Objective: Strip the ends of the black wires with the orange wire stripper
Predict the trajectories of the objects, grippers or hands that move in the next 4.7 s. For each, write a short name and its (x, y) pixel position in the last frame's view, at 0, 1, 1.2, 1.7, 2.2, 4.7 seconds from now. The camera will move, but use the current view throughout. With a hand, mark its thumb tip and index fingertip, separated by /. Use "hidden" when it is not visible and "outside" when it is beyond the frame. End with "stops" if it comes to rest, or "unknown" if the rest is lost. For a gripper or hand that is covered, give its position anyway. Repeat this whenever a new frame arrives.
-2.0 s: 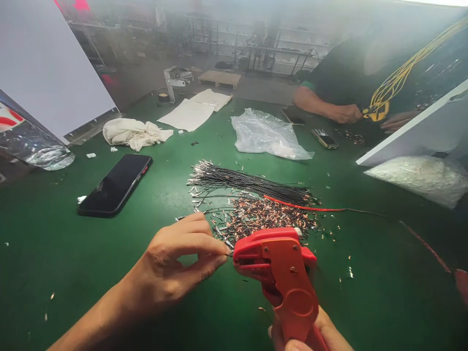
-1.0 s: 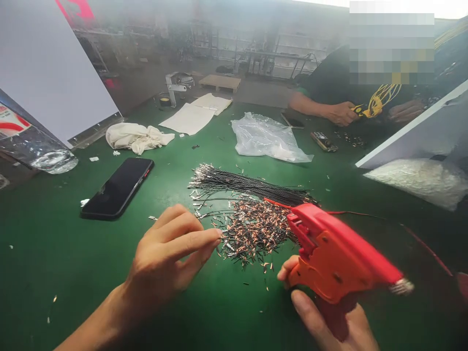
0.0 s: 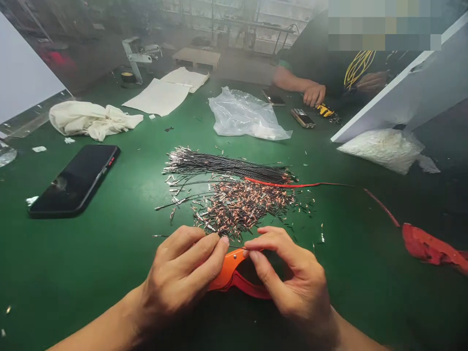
orange and red wire stripper: (233, 272) (233, 272) (233, 272) (233, 272) (233, 272) (269, 216)
single black wire: (235, 248) (236, 249) (239, 253) hidden hidden (195, 183)
left hand: (220, 262)/(227, 248) (225, 281)/(235, 269) (223, 276)/(232, 265) (210, 241)/(219, 243) (207, 238)/(216, 253) (183, 194)/(192, 194)
right hand: (256, 251)/(247, 250) (259, 238)/(252, 246) (260, 238)/(246, 243) (248, 255)/(237, 238) (227, 287)/(230, 266) (290, 269)/(257, 237)

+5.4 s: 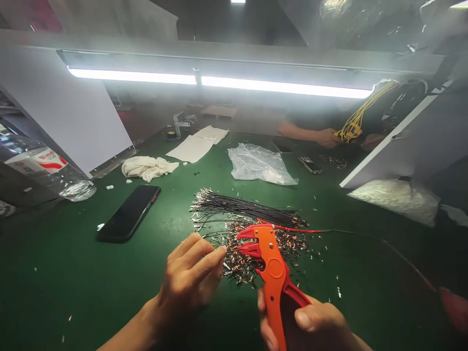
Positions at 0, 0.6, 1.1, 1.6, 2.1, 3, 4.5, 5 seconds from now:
orange and red wire stripper: (275, 273) (279, 278) (277, 276) (274, 283) (274, 285) (283, 275) (268, 284) (268, 284)
left hand: (219, 254)/(229, 253) (220, 256)/(232, 258) (231, 275)/(242, 273) (241, 282)/(256, 281) (243, 287)/(261, 288) (234, 263)/(240, 268) (247, 284)/(244, 304) (249, 285)/(249, 303)
right hand: (302, 318)/(261, 310) (310, 344)/(266, 318) (312, 321)/(273, 316) (305, 332)/(269, 331) (292, 308)/(275, 334) (292, 327)/(262, 296) (268, 317)/(261, 333) (267, 310)/(262, 333)

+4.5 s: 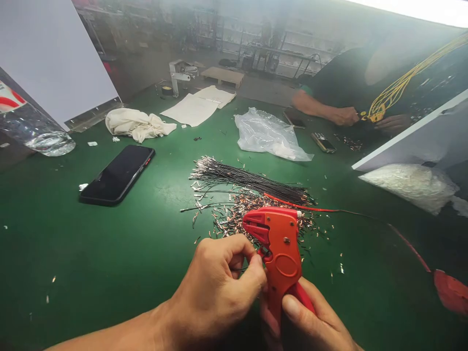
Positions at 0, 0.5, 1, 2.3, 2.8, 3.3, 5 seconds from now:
orange and red wire stripper: (282, 261) (280, 261) (287, 253) (328, 240) (304, 239) (317, 241) (283, 277)
single black wire: (257, 256) (261, 256) hidden hidden hidden hidden (204, 218)
left hand: (258, 260)/(254, 281) (260, 262)/(259, 280) (249, 257)/(257, 266) (247, 247)/(249, 253) unknown
right hand: (283, 297)/(268, 307) (280, 288)/(266, 306) (286, 272)/(271, 288) (334, 280)/(297, 252) (309, 277)/(279, 254) (326, 283)/(283, 256) (286, 334)/(237, 273)

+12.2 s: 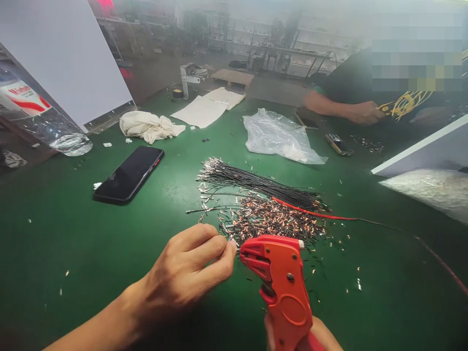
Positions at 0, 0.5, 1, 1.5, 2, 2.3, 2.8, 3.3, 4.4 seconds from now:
orange and red wire stripper: hidden hidden hidden (292, 264) (307, 260) (292, 280) (277, 277) (278, 277) hidden
single black wire: (235, 247) (237, 252) (244, 257) (250, 262) hidden hidden hidden (253, 277) (261, 280)
left hand: (229, 259)/(236, 254) (228, 251)/(237, 259) (228, 245)/(237, 248) (241, 260)/(250, 261) (227, 246)/(238, 239) (235, 260)/(244, 257) (245, 287)/(242, 306) (249, 286)/(246, 310) (251, 287)/(247, 307)

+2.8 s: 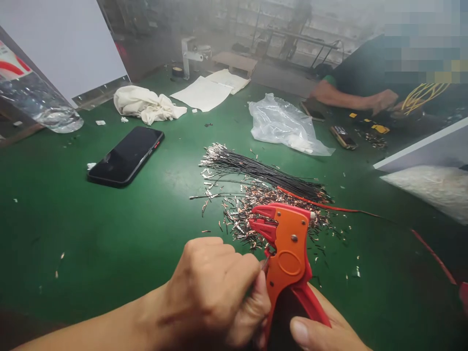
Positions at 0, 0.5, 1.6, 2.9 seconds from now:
orange and red wire stripper: (288, 263) (289, 264) hidden (351, 269)
single black wire: hidden (263, 263) (270, 266) (260, 253)
left hand: (255, 273)/(251, 291) (260, 272)/(256, 294) (260, 273)/(255, 292) (268, 265)/(263, 255)
right hand: (295, 327)/(256, 283) (296, 323)/(260, 301) unknown

